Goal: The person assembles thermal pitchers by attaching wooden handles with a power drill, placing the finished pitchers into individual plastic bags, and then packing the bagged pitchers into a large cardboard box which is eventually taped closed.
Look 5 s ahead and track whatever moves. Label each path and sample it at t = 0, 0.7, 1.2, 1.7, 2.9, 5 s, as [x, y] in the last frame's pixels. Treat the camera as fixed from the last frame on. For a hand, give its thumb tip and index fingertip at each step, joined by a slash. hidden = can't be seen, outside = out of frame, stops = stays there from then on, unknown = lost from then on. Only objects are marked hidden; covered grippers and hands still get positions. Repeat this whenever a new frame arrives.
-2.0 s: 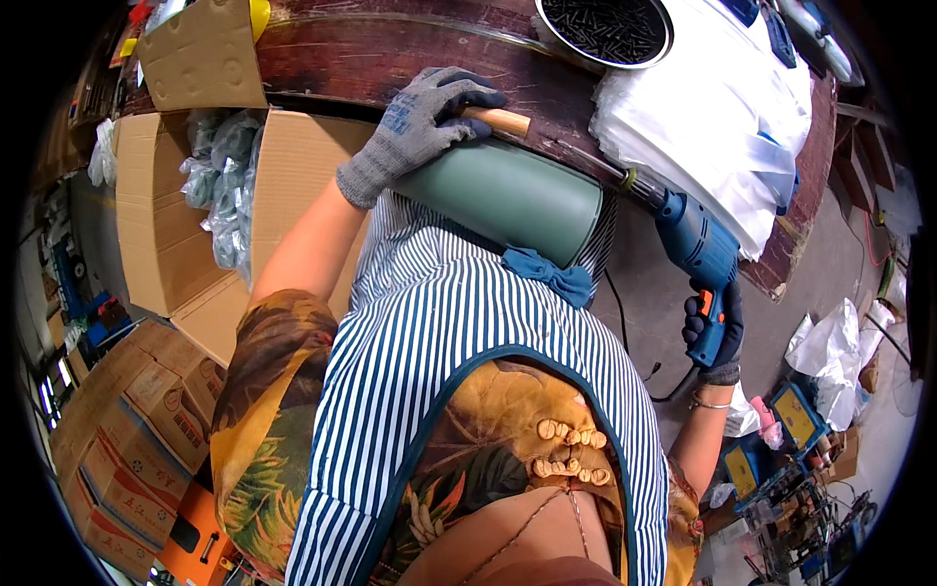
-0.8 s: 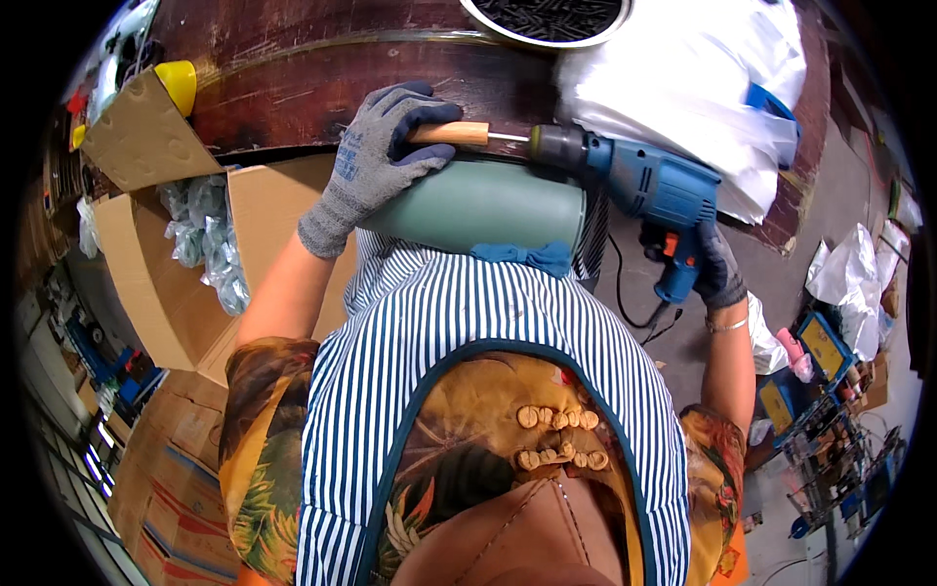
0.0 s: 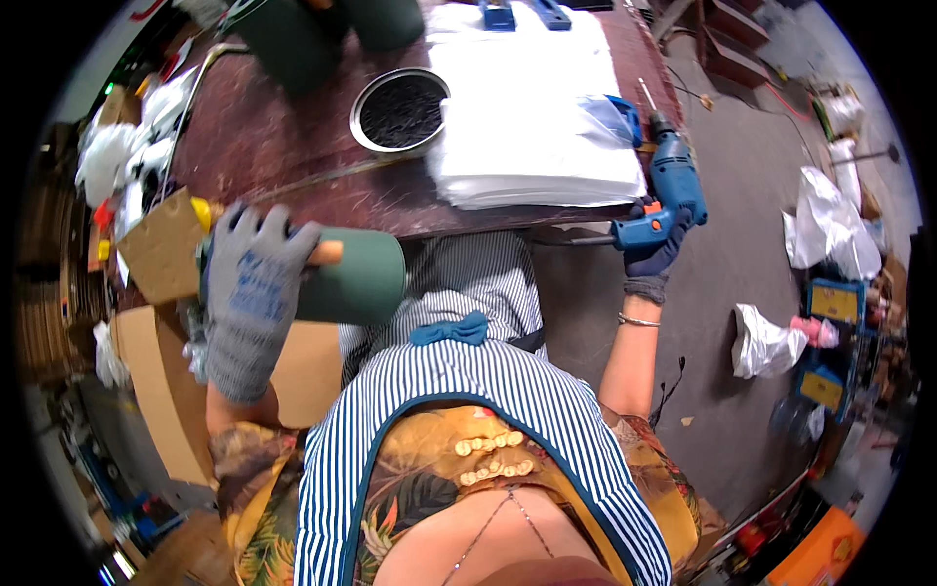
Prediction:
blue power drill: [675, 179] [560, 201] [553, 206] [546, 225] [575, 184] [543, 170]
green thermal pitcher: [319, 275] [260, 184] stops
left hand: [298, 269]/[308, 228] [346, 182]/[362, 150] [511, 63]/[491, 24] [470, 38]/[457, 21] outside [494, 60]/[491, 66]
right hand: [686, 214]/[658, 199] [611, 212]/[590, 215] [598, 220]/[587, 233] [595, 231]/[588, 245] [616, 188]/[633, 189] [602, 53]/[590, 48]

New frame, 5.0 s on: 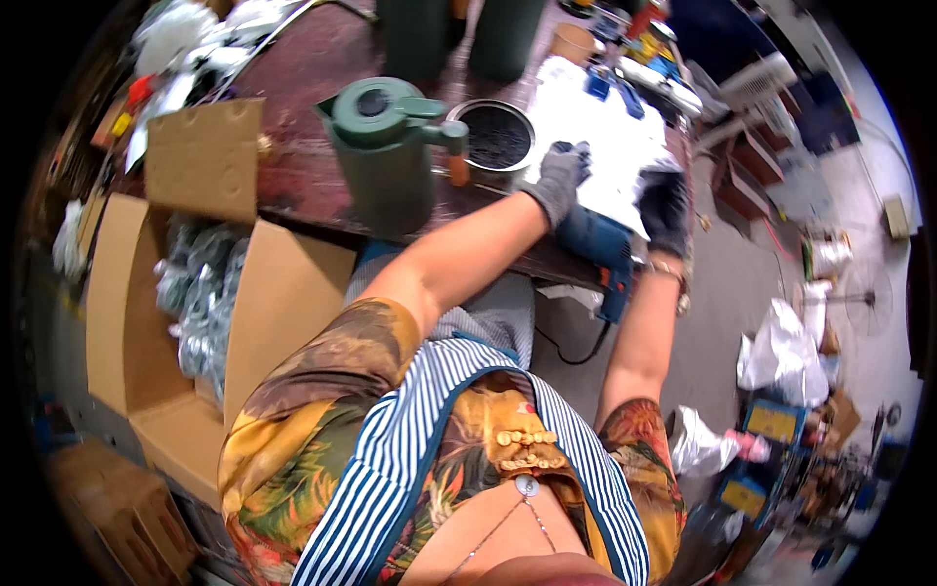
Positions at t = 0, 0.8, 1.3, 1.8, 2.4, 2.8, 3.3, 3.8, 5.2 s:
blue power drill: [593, 239] [593, 239] [593, 239] [593, 239] [593, 239] [593, 239] [593, 239] [593, 239] [578, 256]
green thermal pitcher: [385, 158] [385, 158] [394, 174] [397, 159] [298, 276] [242, 319] [161, 359] [162, 278] hidden
green thermal pitcher: [414, 37] [414, 37] [414, 37] [414, 37] [414, 37] [414, 37] [414, 37] [414, 37] [421, 288]
clear plastic bag: [612, 183] [408, 125] [397, 161] [408, 147] [299, 257] [249, 309] [158, 359] [162, 276] hidden
left hand: [581, 144]/[576, 147] [336, 186]/[340, 166] [397, 43]/[412, 10] [288, 190]/[268, 144] [325, 258]/[317, 229] [207, 328]/[188, 308] [170, 321]/[170, 322] [145, 299]/[130, 279] [361, 282]/[348, 244]
right hand: [661, 175]/[655, 167] [457, 205]/[454, 192] [447, 260]/[441, 236] [449, 185]/[456, 148] [378, 243]/[377, 216] [339, 252]/[322, 231] [358, 284]/[343, 269] [374, 302]/[367, 274] [582, 315]/[624, 288]

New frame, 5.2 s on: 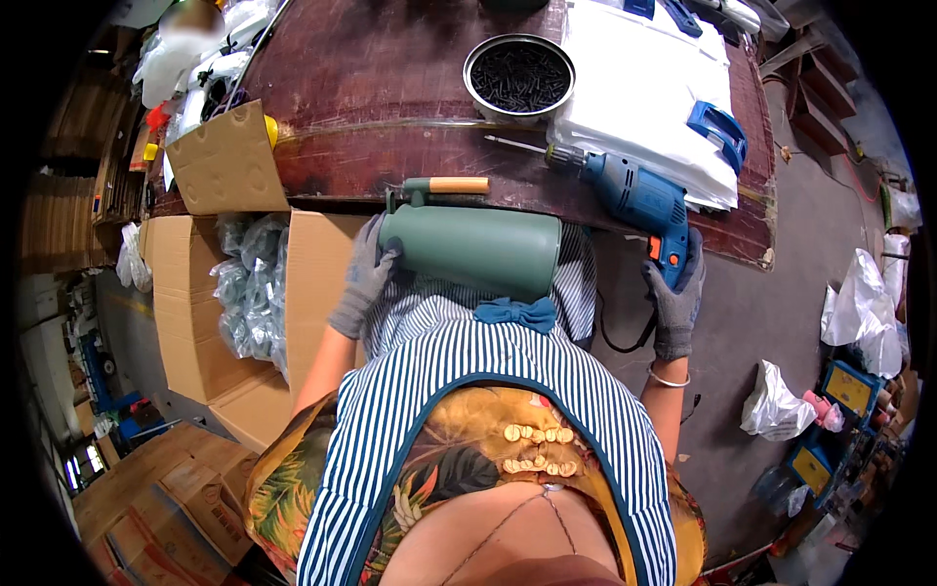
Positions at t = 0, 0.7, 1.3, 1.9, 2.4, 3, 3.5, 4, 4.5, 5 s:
blue power drill: [638, 195] [637, 200] [619, 202] [620, 202] [620, 198] [663, 233] [628, 212] [628, 217] [623, 215] [647, 191]
green thermal pitcher: [468, 246] [468, 254] [468, 254] [468, 254] [468, 254] [469, 257] [470, 261] [462, 256] [471, 263] [454, 273]
black screw: hidden hidden hidden [469, 128] [463, 130] [511, 198] hidden hidden hidden hidden
left hand: [401, 252]/[382, 215] [517, 104]/[520, 86] [434, 132]/[439, 134] [462, 126]/[465, 126] [458, 132]/[456, 123] [437, 208]/[444, 177] [437, 212]/[444, 181] [426, 209]/[438, 166] [447, 222]/[447, 175] [457, 244]/[431, 220]
right hand: [649, 266]/[698, 232] [647, 269]/[697, 237] [634, 272]/[667, 243] [630, 274]/[665, 245] [677, 239]/[634, 241] [723, 258]/[685, 271] [695, 231]/[654, 253] [684, 230]/[651, 256] [670, 237]/[649, 240] [682, 218]/[696, 211]

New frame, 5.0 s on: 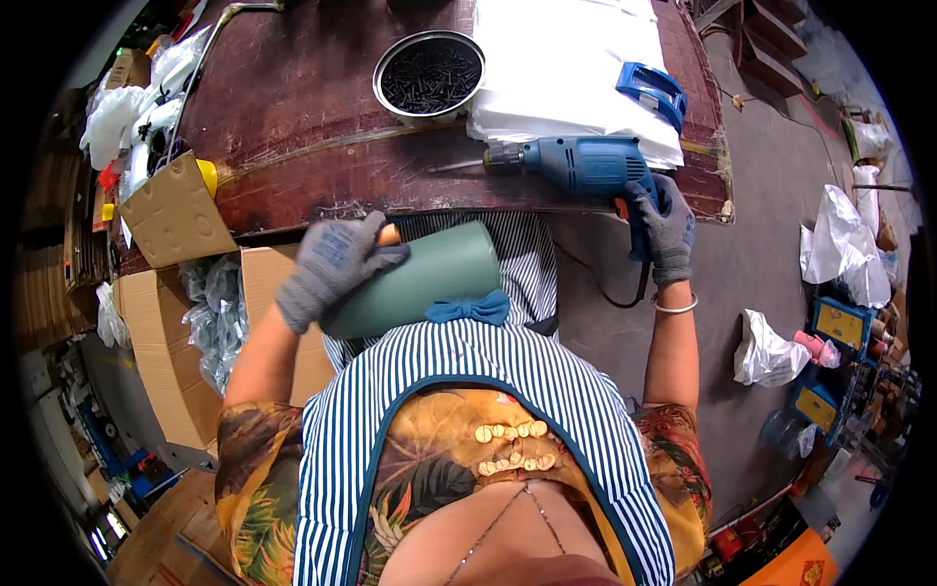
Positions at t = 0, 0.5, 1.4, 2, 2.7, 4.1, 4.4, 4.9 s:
green thermal pitcher: [407, 281] [394, 207] [409, 235] [409, 235] [410, 232] hidden hidden hidden
wooden handle: hidden hidden hidden hidden hidden [258, 35] [263, 68] [394, 77]
clear plastic bag: hidden hidden [587, 88] [373, 132] [405, 232] hidden hidden hidden
left hand: [404, 253]/[375, 233] [496, 252]/[508, 246] [574, 30]/[580, 36] [311, 163]/[324, 148] [423, 196]/[454, 137] [238, 365]/[224, 356] [278, 85]/[255, 60] [394, 103]/[408, 55]
right hand: [632, 187]/[646, 178] [568, 95]/[600, 55] [602, 46]/[603, 44] [509, 206]/[493, 182] [504, 299]/[494, 287] [457, 279]/[450, 254] [480, 269]/[473, 240] [458, 149]/[480, 87]

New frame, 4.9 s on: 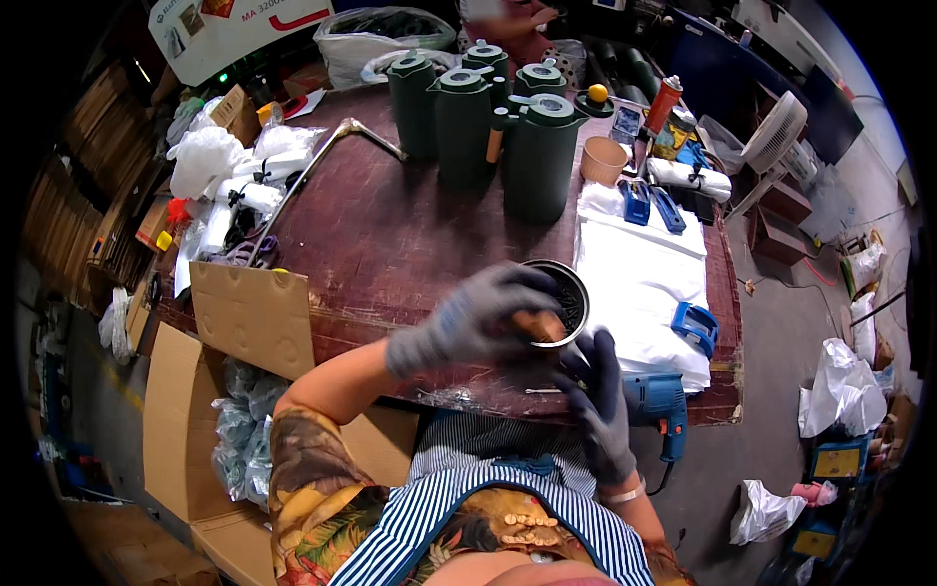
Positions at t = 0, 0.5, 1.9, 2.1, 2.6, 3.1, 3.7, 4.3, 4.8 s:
blue power drill: [653, 397] [653, 397] [653, 397] [653, 397] [659, 401] [626, 391] [612, 406] [605, 399] [601, 395]
green thermal pitcher: [463, 126] [471, 130] [489, 451] [487, 453] [498, 451] [489, 456] stops
wooden handle: [539, 324] [614, 408] [498, 409] [481, 411] [491, 401] [482, 409] stops
left hand: [525, 339]/[548, 304] [494, 90]/[480, 56] [455, 409]/[452, 383] [458, 416]/[456, 392] [444, 401]/[444, 376] [521, 308]/[537, 287] [477, 311]/[481, 300] [473, 345]/[478, 338] [473, 357]/[481, 342]
right hand: [573, 393]/[590, 341] [595, 398]/[607, 369] [500, 419]/[502, 391] [490, 422]/[485, 392] [611, 407]/[642, 371] [632, 456]/[673, 428] [625, 468]/[641, 441] [617, 464]/[632, 442] [639, 428]/[619, 429]

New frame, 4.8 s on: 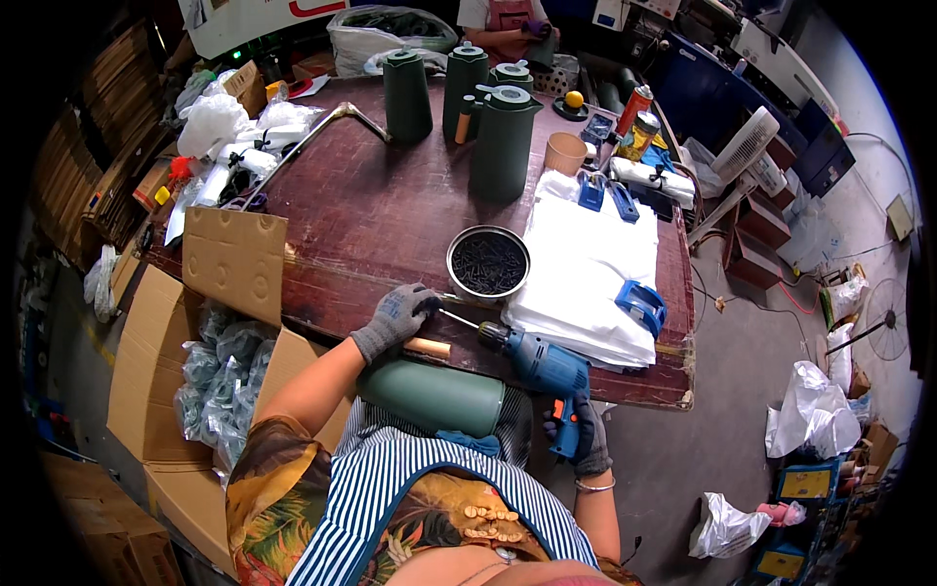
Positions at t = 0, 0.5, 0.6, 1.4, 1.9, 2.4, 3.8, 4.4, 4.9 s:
blue power drill: [548, 365] [584, 387] [587, 388] [554, 371] [554, 374] [549, 368] [600, 356] stops
wooden handle: [427, 347] [423, 345] [419, 346] [420, 346] [418, 348] [420, 349] [494, 400] stops
clear plastic bag: hidden hidden hidden hidden hidden hidden hidden [590, 275] [433, 294]
black screw: [436, 308] [470, 336] [468, 344] hidden hidden hidden hidden hidden hidden
left hand: [428, 314]/[437, 301] [406, 352]/[417, 328] [404, 354]/[416, 330] [404, 357]/[418, 336] [403, 365]/[418, 341] [408, 364]/[416, 330] [516, 245]/[522, 237] [583, 254]/[577, 250] [387, 296]/[397, 280]
right hand: [583, 397]/[564, 400] [631, 412]/[605, 418] [636, 408]/[609, 418] [610, 386]/[584, 406] [605, 384]/[578, 406] [589, 388]/[576, 392] [591, 272]/[587, 271] [628, 258]/[619, 251] [506, 378]/[496, 363]

